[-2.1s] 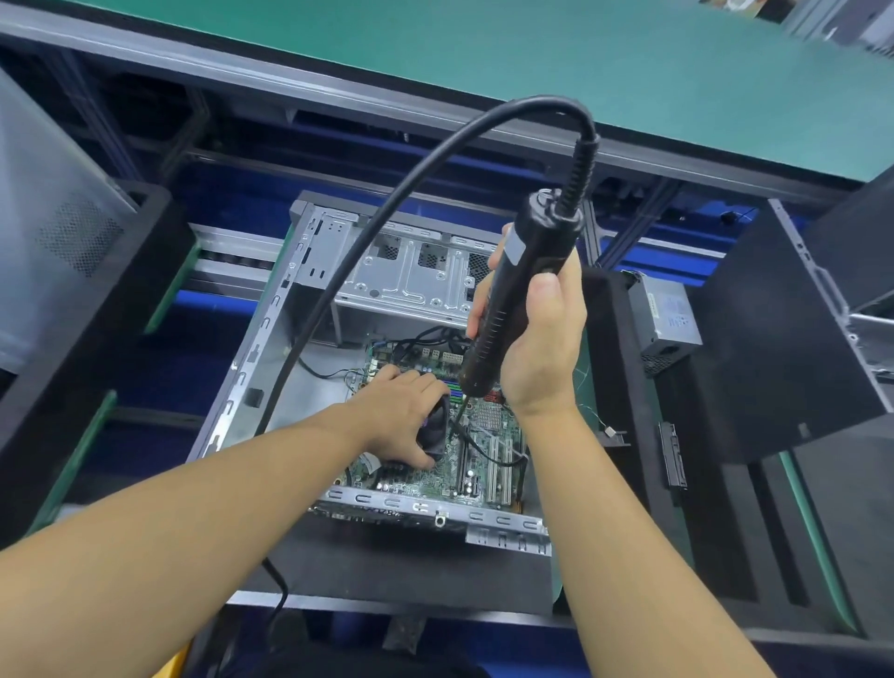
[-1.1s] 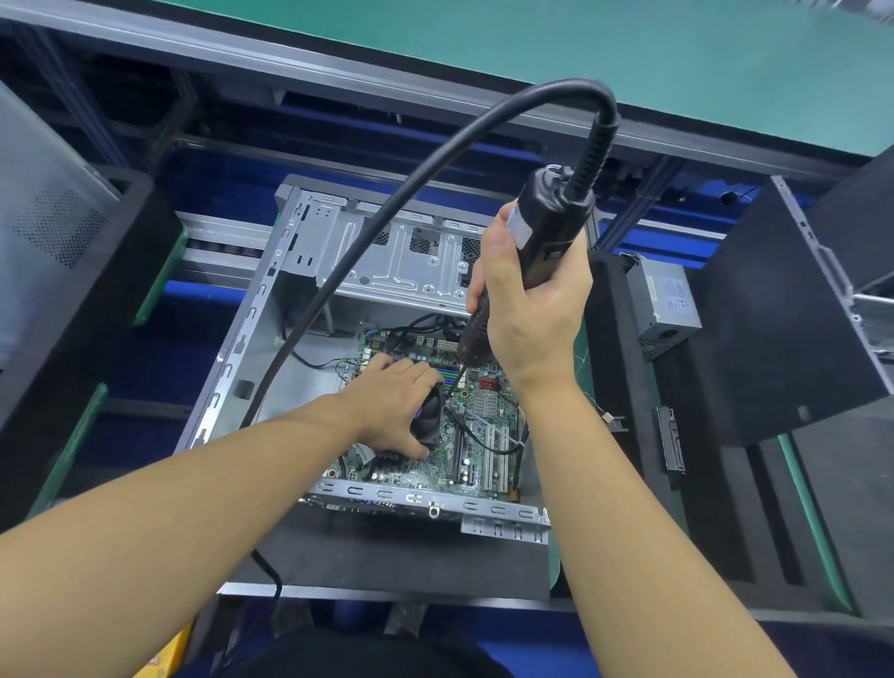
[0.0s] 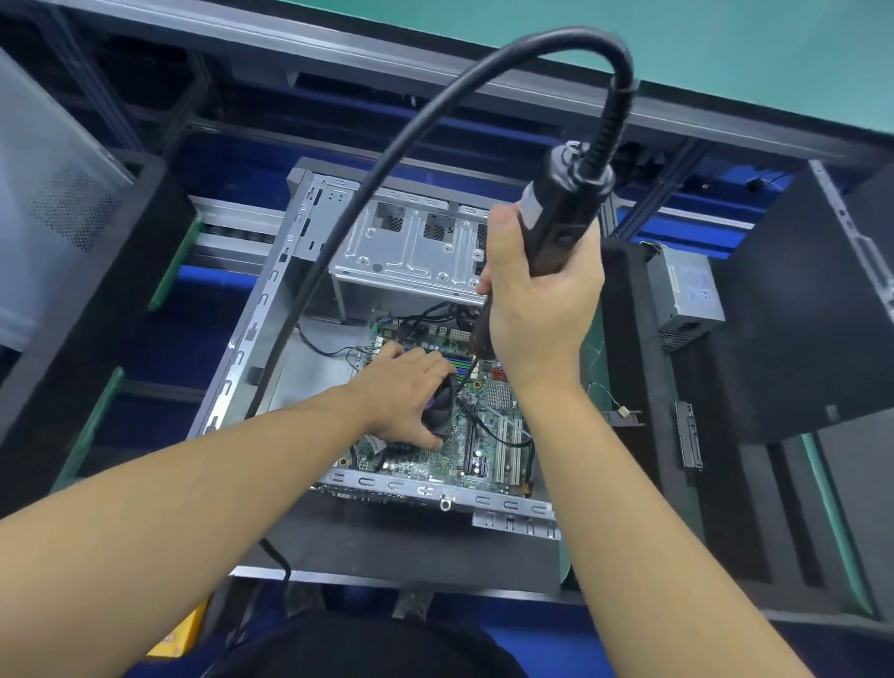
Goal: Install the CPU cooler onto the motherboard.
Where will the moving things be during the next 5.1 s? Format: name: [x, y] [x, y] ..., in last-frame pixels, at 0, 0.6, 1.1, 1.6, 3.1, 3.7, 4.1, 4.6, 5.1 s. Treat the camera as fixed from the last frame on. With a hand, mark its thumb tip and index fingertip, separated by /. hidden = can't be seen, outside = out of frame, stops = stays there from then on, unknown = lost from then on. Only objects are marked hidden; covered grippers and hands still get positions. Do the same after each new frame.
black corded electric screwdriver: [542, 249] [533, 247] [530, 238] [511, 244] [532, 247] [525, 224] [433, 250] [403, 242] [413, 254]
left hand: [446, 445]/[451, 371] [447, 446]/[449, 371] [446, 446]/[452, 369] [445, 445]/[453, 367] [444, 446]/[452, 370] [432, 403]/[443, 375] [356, 407]/[338, 419] [358, 459]/[341, 424] [355, 460]/[378, 366]
right hand: [494, 199]/[515, 213] [492, 213]/[495, 233] [485, 198]/[502, 215] [521, 206]/[492, 198] [485, 213]/[503, 222] [462, 192]/[481, 181] [371, 218]/[388, 208] [346, 211]/[365, 202] [359, 220]/[379, 205]

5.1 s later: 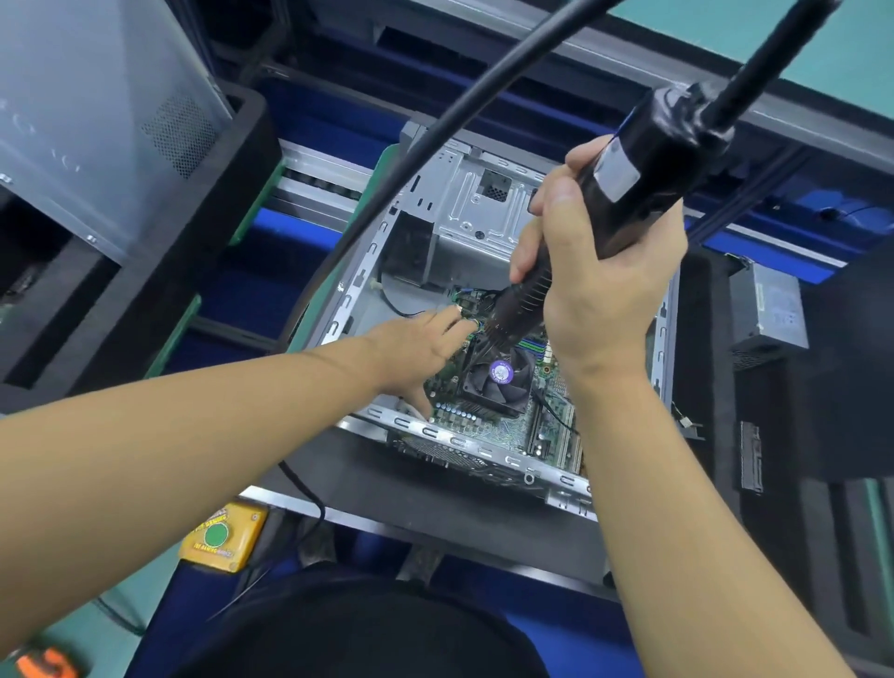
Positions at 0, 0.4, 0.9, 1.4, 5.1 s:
black corded electric screwdriver: [598, 221] [602, 223] [599, 234] [601, 233] [639, 183]
left hand: [428, 421]/[465, 334] [433, 420]/[499, 340] [430, 417]/[497, 339] [429, 415]/[487, 340] [475, 356]/[475, 345]
right hand: [553, 177]/[571, 165] [561, 181]/[576, 170] [555, 195]/[568, 186] [557, 195]/[574, 183] [584, 148]/[589, 145]

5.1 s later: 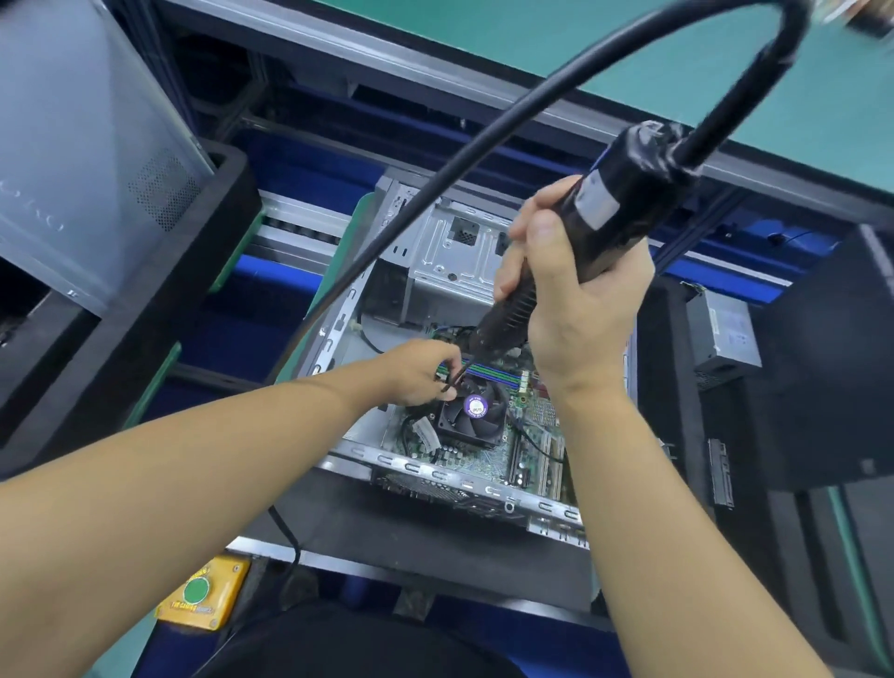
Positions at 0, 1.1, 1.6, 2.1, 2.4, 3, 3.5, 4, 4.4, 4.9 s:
black corded electric screwdriver: [577, 240] [559, 240] [547, 239] [545, 242] [551, 240] [527, 240] [504, 247] [520, 242] [489, 246] [599, 246]
left hand: [453, 391]/[452, 380] [433, 378]/[458, 368] [437, 376]/[457, 366] [434, 379]/[460, 368] [442, 380]/[461, 366] [435, 376]/[452, 373] [473, 394]/[416, 405] [452, 386]/[432, 443] [452, 384]/[431, 445] [472, 385]/[425, 409]
right hand: [528, 213]/[533, 209] [524, 209]/[525, 204] [512, 212]/[516, 211] [510, 215]/[515, 212] [510, 214]/[515, 211] [489, 216]/[499, 228] [454, 225]/[476, 231] [474, 220]/[490, 223] [439, 229]/[456, 228] [554, 219]/[555, 233]

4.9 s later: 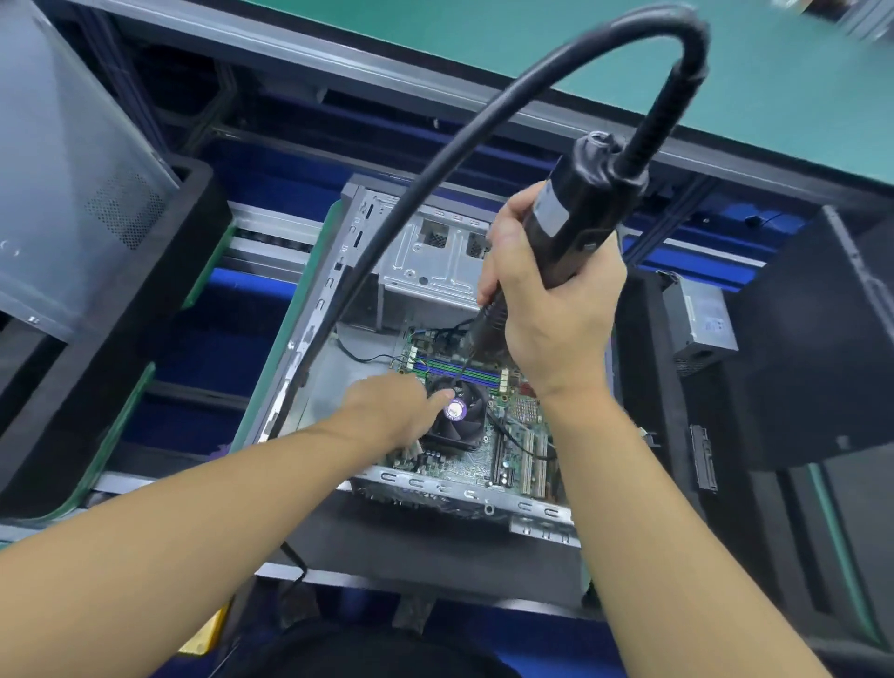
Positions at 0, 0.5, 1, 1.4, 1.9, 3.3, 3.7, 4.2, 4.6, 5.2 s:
black corded electric screwdriver: [552, 245] [626, 321] [622, 321] [621, 324] [596, 307] [597, 323] [582, 322] [580, 331] [593, 297] [630, 302]
left hand: [449, 388]/[404, 415] [472, 453]/[495, 380] [471, 451]/[491, 385] [472, 449]/[489, 384] [479, 451]/[491, 387] [478, 457]/[486, 389] [478, 457]/[483, 392] [478, 458]/[478, 396] [454, 454]/[463, 397] [458, 455]/[468, 393]
right hand: [503, 221]/[509, 234] [589, 288]/[593, 299] [585, 294]/[587, 305] [576, 277]/[617, 284] [553, 294]/[562, 285] [550, 317]/[540, 318] [530, 319]/[530, 307] [533, 328]/[523, 326] [538, 290]/[549, 265] [584, 287]/[590, 273]

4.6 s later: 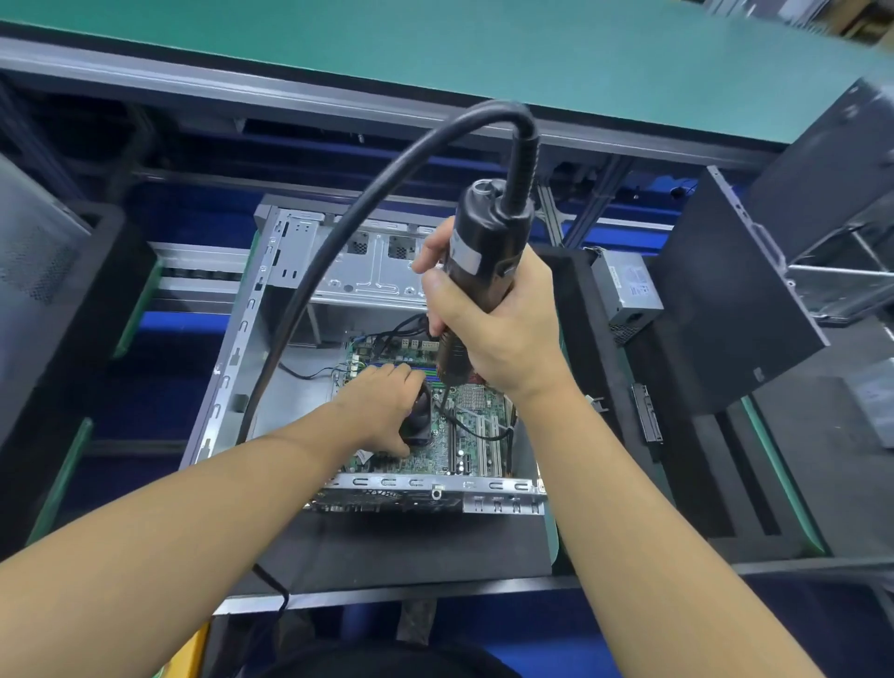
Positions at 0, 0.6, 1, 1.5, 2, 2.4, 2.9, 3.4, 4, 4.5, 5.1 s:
black corded electric screwdriver: [476, 274] [517, 277] [487, 252] [317, 198] [182, 276] outside outside outside outside outside outside
left hand: [407, 452]/[409, 395] [411, 452]/[413, 390] [418, 447]/[417, 369] [358, 296]/[367, 336] outside/[43, 621] outside outside outside outside outside outside/[83, 661]
right hand: [426, 275]/[431, 251] [473, 267]/[477, 253] [446, 239]/[447, 227] [250, 212]/[254, 146] [149, 325]/[60, 259] outside outside outside outside outside outside/[126, 658]

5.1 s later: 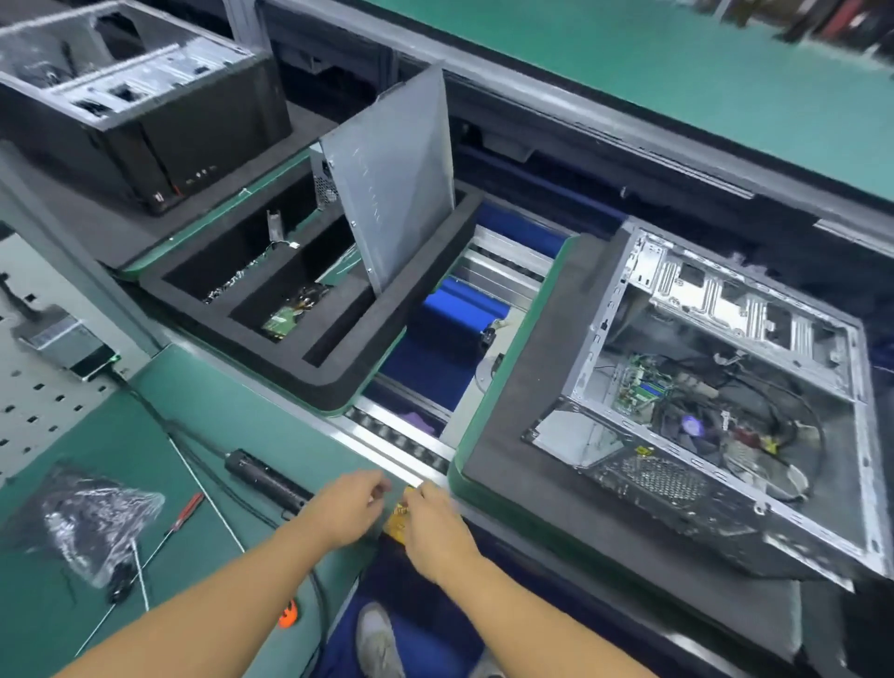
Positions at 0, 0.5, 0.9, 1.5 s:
left hand: [383, 494]/[390, 486] [405, 516]/[408, 481] [385, 559]/[379, 498] [380, 547]/[377, 495]
right hand: [413, 520]/[407, 502] [469, 569]/[425, 513] [461, 573]/[423, 511] [453, 549]/[420, 513]

